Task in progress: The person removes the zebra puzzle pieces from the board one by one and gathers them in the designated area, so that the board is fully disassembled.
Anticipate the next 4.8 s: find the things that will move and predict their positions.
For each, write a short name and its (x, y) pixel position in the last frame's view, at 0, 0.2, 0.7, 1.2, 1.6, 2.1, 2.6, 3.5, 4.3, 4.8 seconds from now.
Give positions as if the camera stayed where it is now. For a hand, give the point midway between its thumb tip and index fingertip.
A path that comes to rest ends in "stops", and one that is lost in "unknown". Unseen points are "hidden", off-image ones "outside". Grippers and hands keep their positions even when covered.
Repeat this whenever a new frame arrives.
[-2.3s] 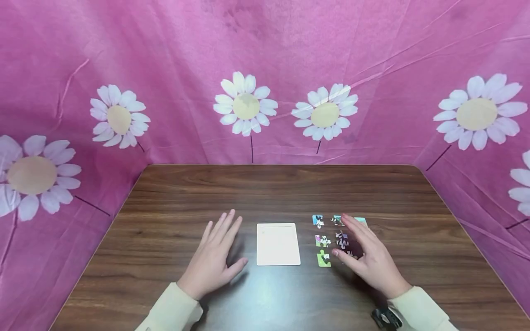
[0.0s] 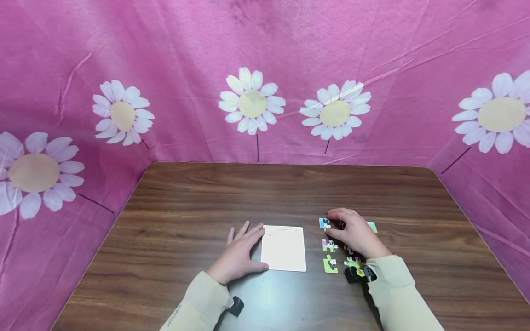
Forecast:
blue corner puzzle piece: (325, 222) (325, 222) (324, 223) (323, 225) (323, 226) (318, 228) (316, 226) (310, 233) (297, 237) (288, 238)
right hand: (334, 224) (334, 225) (334, 225) (333, 229) (334, 229) (334, 235) (329, 233) (323, 235) (307, 235) (297, 235)

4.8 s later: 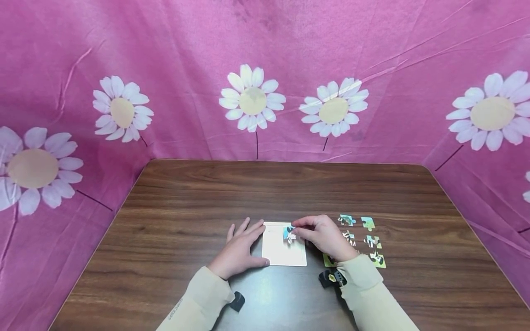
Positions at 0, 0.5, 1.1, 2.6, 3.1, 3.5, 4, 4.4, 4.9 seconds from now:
blue corner puzzle piece: (289, 234) (278, 236) (272, 232) stops
right hand: (297, 232) (287, 233) (280, 231) (279, 228) (277, 229) (277, 230) (282, 229) (297, 225) (328, 215)

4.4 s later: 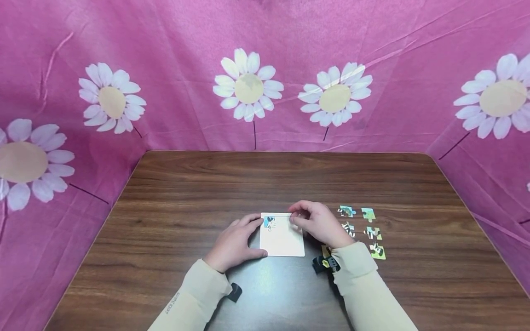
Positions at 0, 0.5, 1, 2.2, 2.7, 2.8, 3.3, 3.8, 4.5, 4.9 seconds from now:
teal zebra edge puzzle piece: (347, 211) (347, 211) (347, 211) (347, 210) (345, 209) (345, 209) (337, 211) (320, 213) (295, 216) (285, 221)
right hand: (295, 218) (327, 207) (347, 209) (357, 213) (356, 212) (355, 211) (349, 211) (332, 214) (307, 215) (296, 219)

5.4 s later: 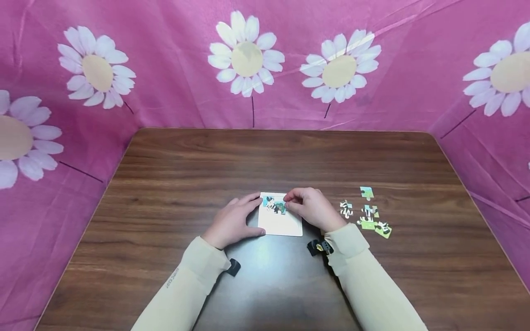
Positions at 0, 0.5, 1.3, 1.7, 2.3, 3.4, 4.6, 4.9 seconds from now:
right hand: (289, 205) (289, 203) (288, 206) (289, 204) (288, 206) (299, 203) (324, 199) (330, 198)

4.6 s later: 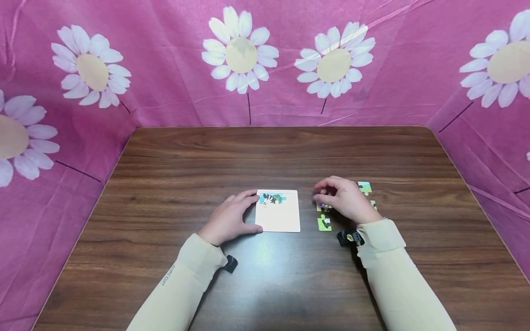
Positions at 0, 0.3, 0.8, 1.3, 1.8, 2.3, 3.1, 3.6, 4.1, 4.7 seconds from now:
right hand: (321, 195) (327, 193) (337, 194) (348, 193) (367, 190) (377, 189) (376, 189) (375, 192) (375, 192) (369, 191)

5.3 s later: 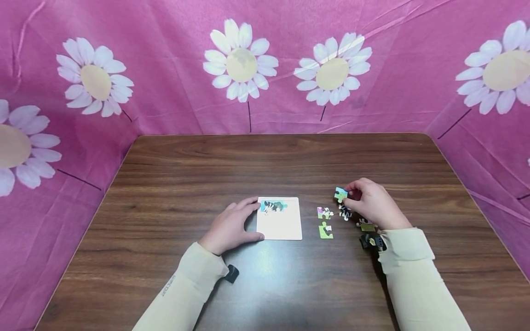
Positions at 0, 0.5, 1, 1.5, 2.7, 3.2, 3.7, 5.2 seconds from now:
blue and green corner puzzle piece: (341, 194) (324, 198) (310, 203) (299, 205) (294, 207) stops
right hand: (353, 197) (336, 201) (320, 204) (309, 206) (300, 206) (296, 208) (297, 209) (329, 212)

